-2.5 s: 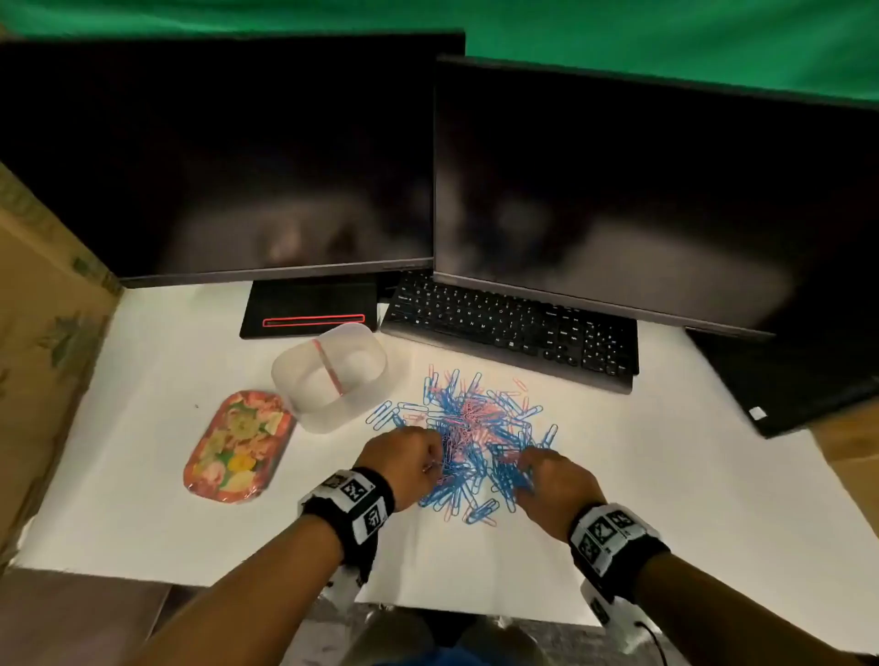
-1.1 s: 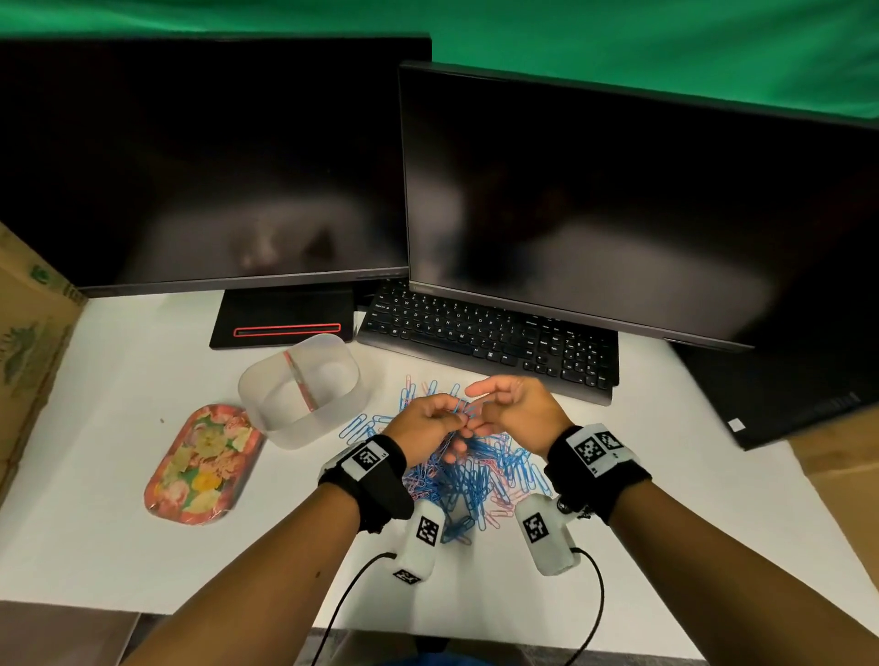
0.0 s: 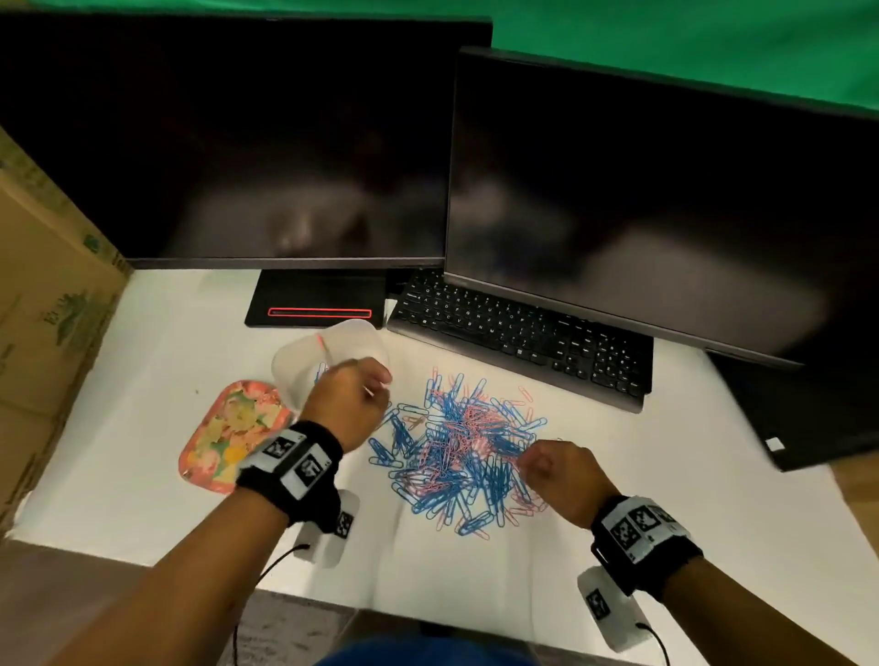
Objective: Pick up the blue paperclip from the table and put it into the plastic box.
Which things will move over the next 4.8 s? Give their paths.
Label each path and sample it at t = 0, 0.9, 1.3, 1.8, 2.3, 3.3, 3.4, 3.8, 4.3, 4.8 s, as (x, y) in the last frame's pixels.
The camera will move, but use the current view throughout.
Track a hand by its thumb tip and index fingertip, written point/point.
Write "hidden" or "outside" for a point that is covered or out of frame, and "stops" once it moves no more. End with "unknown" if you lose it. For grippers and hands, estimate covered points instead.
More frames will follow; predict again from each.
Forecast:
small bunch of blue paperclips: hidden hidden hidden (440, 419) (467, 434) hidden hidden hidden hidden hidden
left hand: (383, 394)/(390, 383) (478, 445)/(481, 450) (448, 431)/(456, 427) (438, 412)/(443, 409) (467, 393)/(485, 408) (383, 351)/(386, 377) (331, 314)/(340, 343) (288, 299)/(308, 336) (287, 358)/(293, 387) (382, 457)/(387, 444)
right hand: (530, 473)/(521, 478) (519, 455)/(508, 455) (494, 471)/(505, 465) (505, 445)/(510, 449) (483, 432)/(473, 423) (503, 477)/(494, 461) (503, 477)/(494, 455) (488, 447)/(487, 456) (346, 359)/(330, 354) (469, 442)/(465, 444)

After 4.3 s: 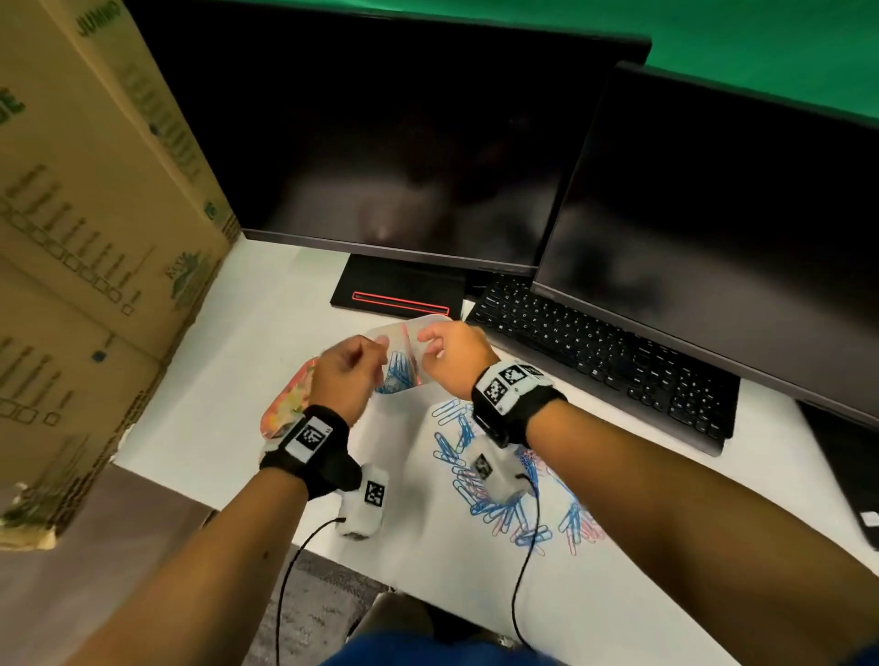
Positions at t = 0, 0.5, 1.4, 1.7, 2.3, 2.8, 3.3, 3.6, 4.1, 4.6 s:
small bunch of blue paperclips: hidden hidden hidden hidden (497, 405) (498, 400) (472, 419) (479, 412) (438, 359) hidden
left hand: (383, 341)/(384, 369) (447, 452)/(452, 440) (419, 430)/(439, 422) (443, 424)/(439, 402) (430, 422)/(434, 424) (411, 418)/(420, 417) (433, 425)/(440, 423) (441, 440)/(441, 441) (386, 383)/(395, 366) (378, 342)/(383, 332)
right hand: (436, 351)/(419, 344) (538, 453)/(533, 455) (483, 429)/(485, 428) (486, 420)/(482, 425) (504, 413)/(490, 413) (481, 411)/(483, 415) (482, 428)/(480, 424) (480, 420)/(480, 423) (429, 353)/(429, 346) (440, 347)/(425, 343)

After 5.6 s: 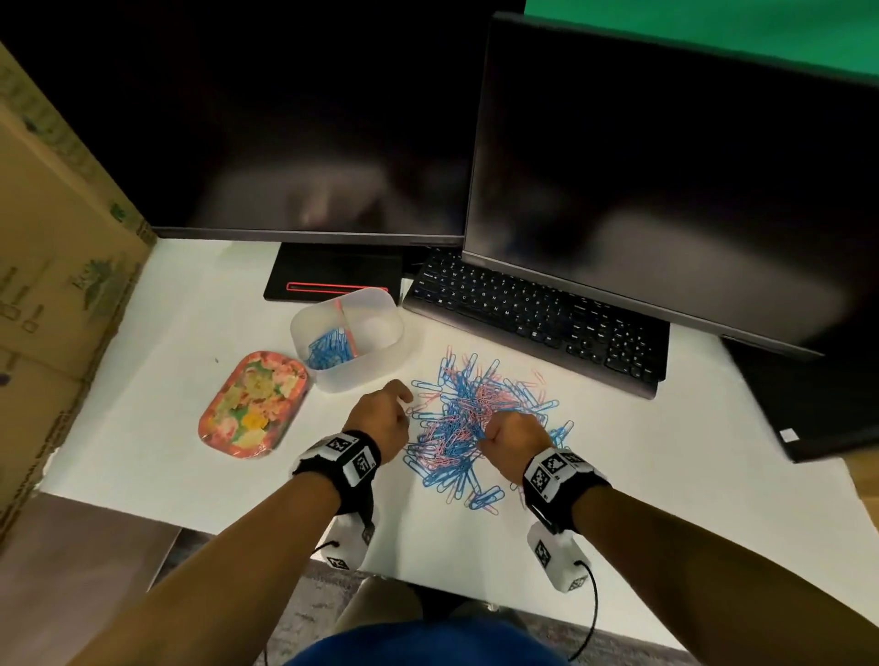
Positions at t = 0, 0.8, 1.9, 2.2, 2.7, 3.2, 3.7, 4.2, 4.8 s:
small bunch of blue paperclips: hidden (491, 408) hidden hidden (397, 383) hidden hidden hidden hidden
small bunch of blue paperclips: hidden hidden hidden (565, 431) (524, 376) hidden hidden hidden hidden
left hand: (399, 415)/(410, 407) (474, 416)/(483, 397) (427, 391)/(434, 397) (435, 388)/(443, 396) (403, 352)/(409, 363) (303, 294)/(311, 305) (399, 395)/(409, 394) (408, 394)/(410, 390) (399, 405)/(411, 387)
right hand: (480, 439)/(489, 443) (514, 427)/(506, 413) (542, 449)/(569, 444) (562, 444)/(570, 449) (519, 404)/(521, 399) (335, 338)/(330, 325) (534, 383)/(523, 394) (566, 446)/(563, 442) (576, 449)/(573, 446)

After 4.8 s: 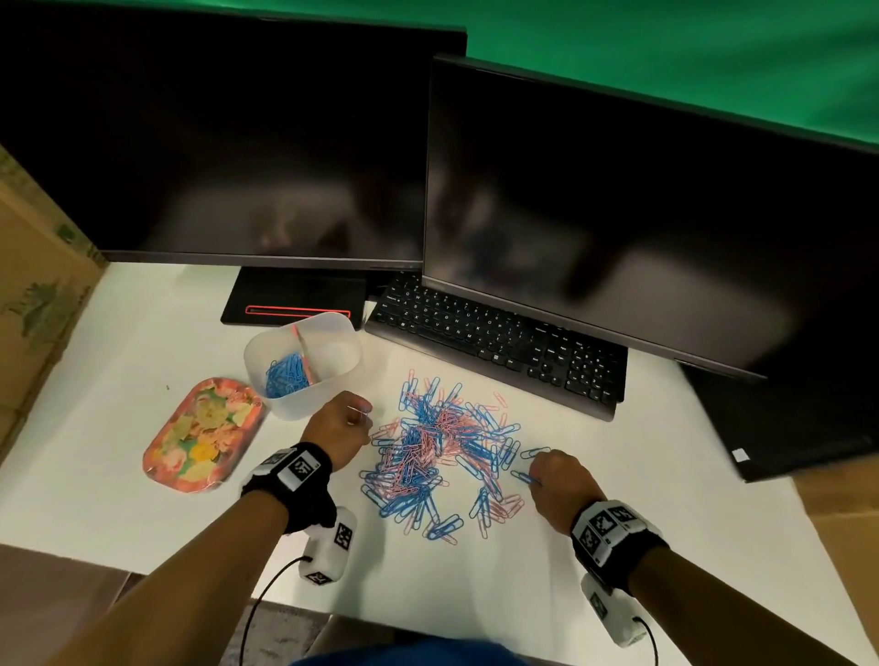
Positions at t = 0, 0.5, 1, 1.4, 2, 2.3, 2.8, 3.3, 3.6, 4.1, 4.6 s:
small bunch of blue paperclips: (523, 477) (526, 472) (521, 476) (524, 465) (340, 352) hidden hidden hidden hidden hidden hidden
small bunch of blue paperclips: hidden hidden (367, 479) (352, 438) (271, 377) hidden hidden hidden hidden hidden hidden
left hand: (357, 433)/(369, 414) (402, 510)/(391, 502) (384, 483)/(378, 487) (352, 450)/(368, 434) (276, 350)/(287, 356) (262, 319)/(271, 329) (356, 482)/(367, 480) (365, 506)/(363, 511) (365, 491)/(391, 474) (420, 502)/(410, 500) (402, 497)/(400, 496)
right hand: (536, 473)/(534, 470) (537, 476)/(528, 466) (530, 475)/(524, 473) (529, 474)/(521, 474) (341, 371)/(337, 368) (298, 362)/(300, 359) (504, 445)/(499, 458) (533, 501)/(523, 487) (534, 490)/(520, 486) (460, 516)/(451, 505) (458, 511)/(452, 509)

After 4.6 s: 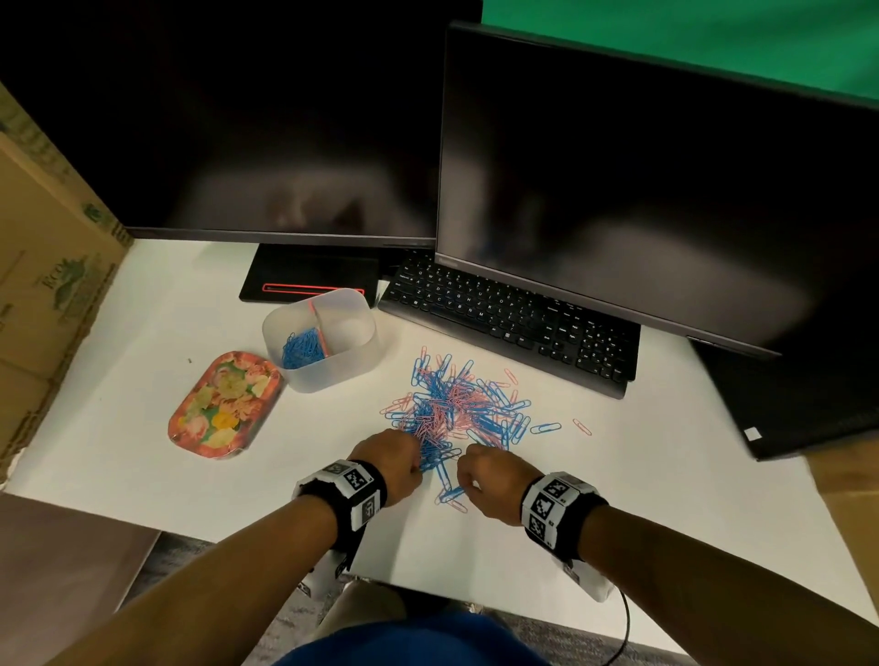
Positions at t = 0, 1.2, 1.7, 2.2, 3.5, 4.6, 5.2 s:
small bunch of blue paperclips: hidden (377, 416) (311, 337) hidden hidden hidden hidden
small bunch of blue paperclips: hidden (455, 485) (376, 404) (296, 321) hidden hidden hidden
left hand: (414, 467)/(412, 466) (379, 422)/(384, 413) (315, 356)/(318, 343) (279, 309)/(290, 314) (362, 431)/(369, 424) (394, 438)/(412, 426) (403, 408)/(417, 376)
right hand: (468, 481)/(462, 479) (475, 473)/(462, 475) (465, 457)/(457, 460) (306, 330)/(310, 329) (475, 461)/(464, 437) (477, 429)/(467, 428) (484, 411)/(470, 391)

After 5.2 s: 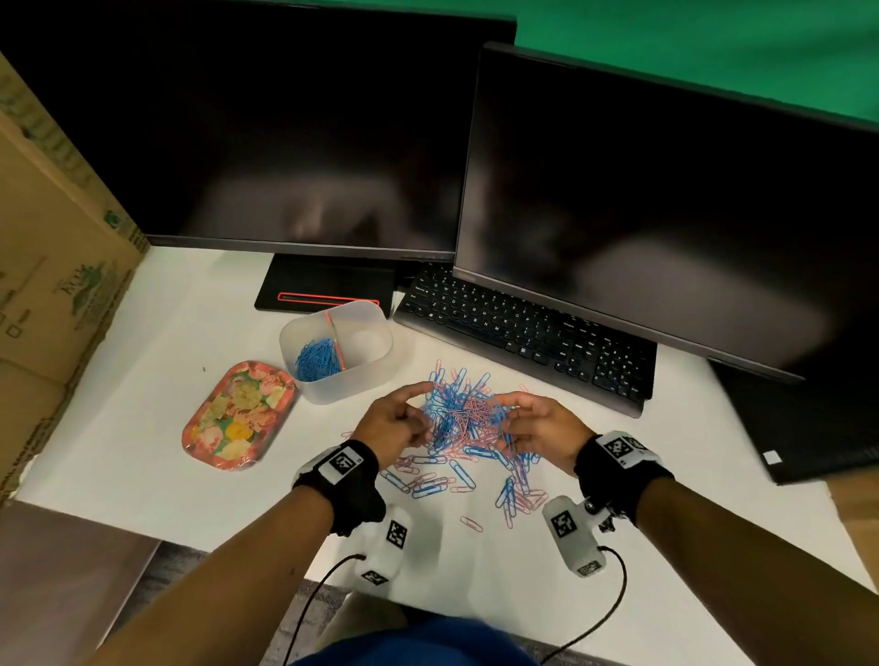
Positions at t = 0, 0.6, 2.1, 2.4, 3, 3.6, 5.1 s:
left hand: (420, 424)/(434, 391) (415, 395)/(408, 431) (450, 432)/(452, 427) (360, 368)/(374, 360) (293, 313)/(303, 305) (404, 476)/(412, 471) (309, 331)/(321, 335)
right hand: (502, 428)/(488, 408) (498, 427)/(495, 445) (495, 425)/(492, 433) (403, 372)/(404, 379) (314, 337)/(316, 336) (430, 427)/(422, 423) (353, 369)/(349, 360)

